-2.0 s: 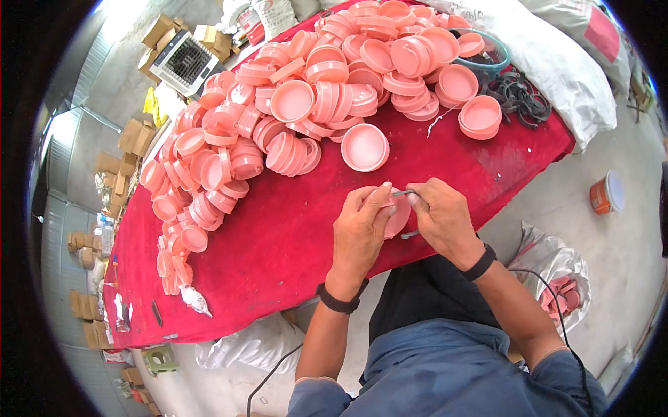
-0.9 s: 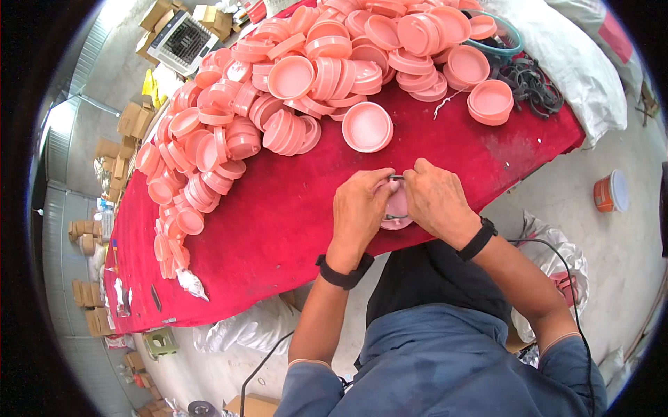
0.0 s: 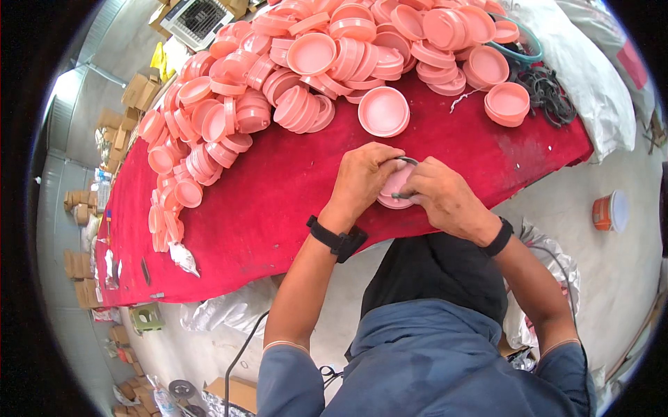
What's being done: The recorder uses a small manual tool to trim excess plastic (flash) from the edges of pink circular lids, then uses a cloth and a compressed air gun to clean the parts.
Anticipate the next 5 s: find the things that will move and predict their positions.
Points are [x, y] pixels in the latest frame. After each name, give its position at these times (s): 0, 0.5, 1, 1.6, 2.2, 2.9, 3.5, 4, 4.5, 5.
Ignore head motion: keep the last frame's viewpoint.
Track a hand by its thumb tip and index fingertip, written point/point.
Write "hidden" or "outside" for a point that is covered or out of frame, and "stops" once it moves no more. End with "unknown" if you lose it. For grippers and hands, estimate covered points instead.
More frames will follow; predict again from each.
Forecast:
pink round plastic lid: [397, 185] [400, 183] [399, 181] [393, 178] [402, 158] [523, 225] hidden hidden hidden hidden
pink round plastic lid: [508, 101] [508, 101] [508, 101] [508, 101] [508, 101] [508, 101] [503, 97] [406, 146] [368, 169] [376, 173]
grey curved plastic handle: [409, 162] [414, 163] [409, 157] [414, 175] [414, 167] hidden hidden hidden hidden hidden
grey curved plastic handle: hidden hidden hidden hidden hidden hidden hidden hidden [531, 114] [535, 128]
left hand: [399, 162]/[399, 153] [400, 161]/[400, 150] [398, 161]/[393, 147] [403, 171]/[391, 149] [403, 167]/[405, 136] [509, 264]/[512, 190] [511, 106]/[502, 96] [386, 132]/[391, 138] [354, 162]/[345, 154] [360, 174]/[354, 161]
right hand: [416, 199]/[409, 193] [405, 200]/[402, 193] [411, 195]/[412, 181] [413, 181]/[424, 174] [410, 173]/[417, 164] [515, 245]/[528, 238] [551, 231]/[558, 221] [521, 106]/[525, 107] [539, 120]/[531, 111] [526, 143]/[538, 130]

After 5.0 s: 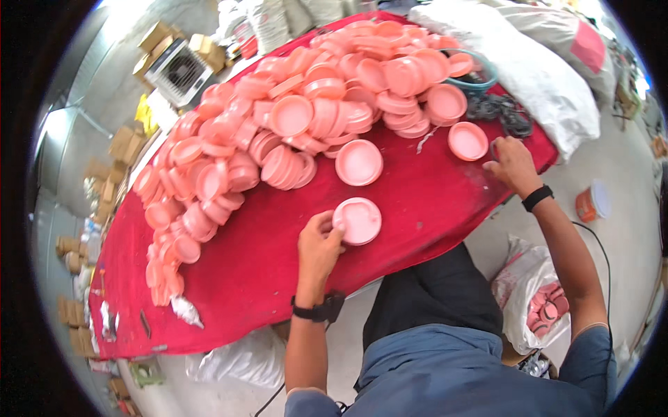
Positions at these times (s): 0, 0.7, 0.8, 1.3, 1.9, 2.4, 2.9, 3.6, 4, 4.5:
pink round plastic lid: [357, 221] [360, 250] [365, 249] [405, 238] [414, 243] [411, 250] [404, 249] [400, 239] stops
grey curved plastic handle: [495, 149] [498, 171] [461, 202] [419, 220] [419, 219] [412, 225] [405, 223] [412, 219] [411, 217] [407, 215]
left hand: [342, 224]/[335, 213] [352, 235]/[344, 226] [361, 235]/[360, 222] [398, 227]/[380, 216] [414, 234]/[407, 214] [408, 233]/[406, 215] [395, 231]/[395, 219] [394, 219]/[397, 209] [391, 218]/[392, 210] [391, 216]/[389, 211]
right hand: [489, 166]/[498, 150] [493, 176]/[489, 156] [459, 210]/[451, 188] [429, 218]/[426, 212] [428, 225]/[427, 213] [426, 234]/[420, 213] [422, 236]/[411, 216] [420, 258]/[413, 256] [415, 253]/[411, 249] [414, 249]/[406, 245]

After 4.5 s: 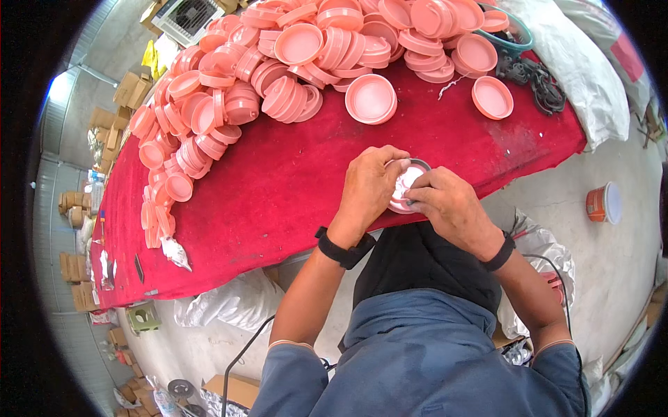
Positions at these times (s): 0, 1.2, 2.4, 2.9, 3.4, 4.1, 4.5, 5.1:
pink round plastic lid: [408, 186] [411, 173] [537, 310] hidden hidden hidden hidden hidden
pink round plastic lid: [493, 97] [493, 97] [498, 98] [429, 143] [408, 168] [384, 162] [380, 184] [378, 174]
grey curved plastic handle: hidden hidden hidden hidden hidden [481, 117] [492, 144] [435, 153]
left hand: [403, 162]/[402, 157] [417, 158]/[410, 148] [494, 135]/[506, 103] [431, 173]/[418, 154] [429, 187]/[400, 130] [390, 174]/[373, 127] [379, 216]/[362, 155] [379, 203]/[362, 142]
right hand: [424, 203]/[415, 197] [415, 181]/[437, 174] [530, 316]/[537, 312] [545, 124]/[549, 113] [525, 99]/[523, 97] [485, 125]/[473, 114] [500, 143]/[495, 136] [441, 157]/[431, 153]

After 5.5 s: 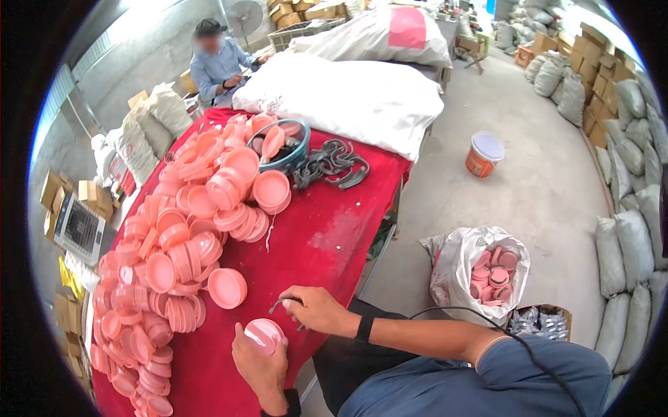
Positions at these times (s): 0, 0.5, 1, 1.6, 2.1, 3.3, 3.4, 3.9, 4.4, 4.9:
pink round plastic lid: [263, 338] [272, 313] [288, 316] [301, 323] [299, 329] [277, 324] [273, 321] [288, 314] stops
grey curved plastic handle: [284, 300] [287, 297] [303, 296] [295, 304] [291, 307] [275, 306] [271, 302] [286, 294] [285, 297] [284, 299]
left hand: [280, 343]/[233, 328] [281, 327]/[246, 306] [278, 315]/[258, 302] [302, 315]/[283, 295] [292, 314]/[281, 301] [263, 313]/[261, 307] [262, 309]/[260, 303] [276, 298]/[277, 291] [277, 300]/[276, 294] [275, 305]/[275, 298]
right hand: [285, 302]/[281, 299] [287, 294]/[279, 301] [305, 293]/[301, 296] [302, 300]/[299, 294] [300, 303]/[296, 296] [286, 343]/[284, 336] [283, 339]/[280, 333] [305, 327]/[298, 326] [299, 325]/[291, 327] [295, 330]/[288, 328]

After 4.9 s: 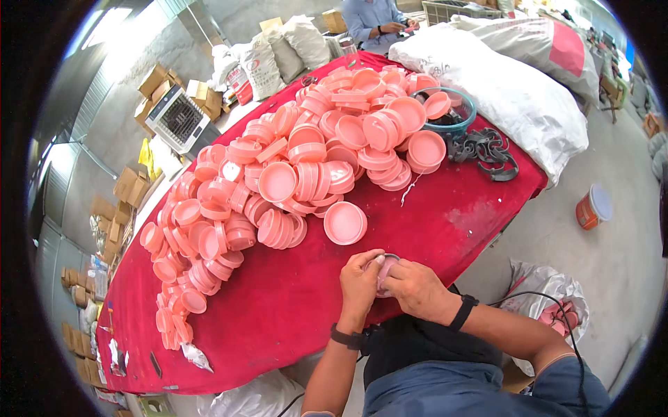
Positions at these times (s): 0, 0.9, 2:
grey curved plastic handle: [392, 257] [391, 262] [403, 280]
left hand: [379, 259]/[380, 252] [358, 264]/[374, 242] [388, 267]/[387, 248]
right hand: [391, 291]/[386, 287] [388, 278]/[400, 264] [390, 283]/[406, 282]

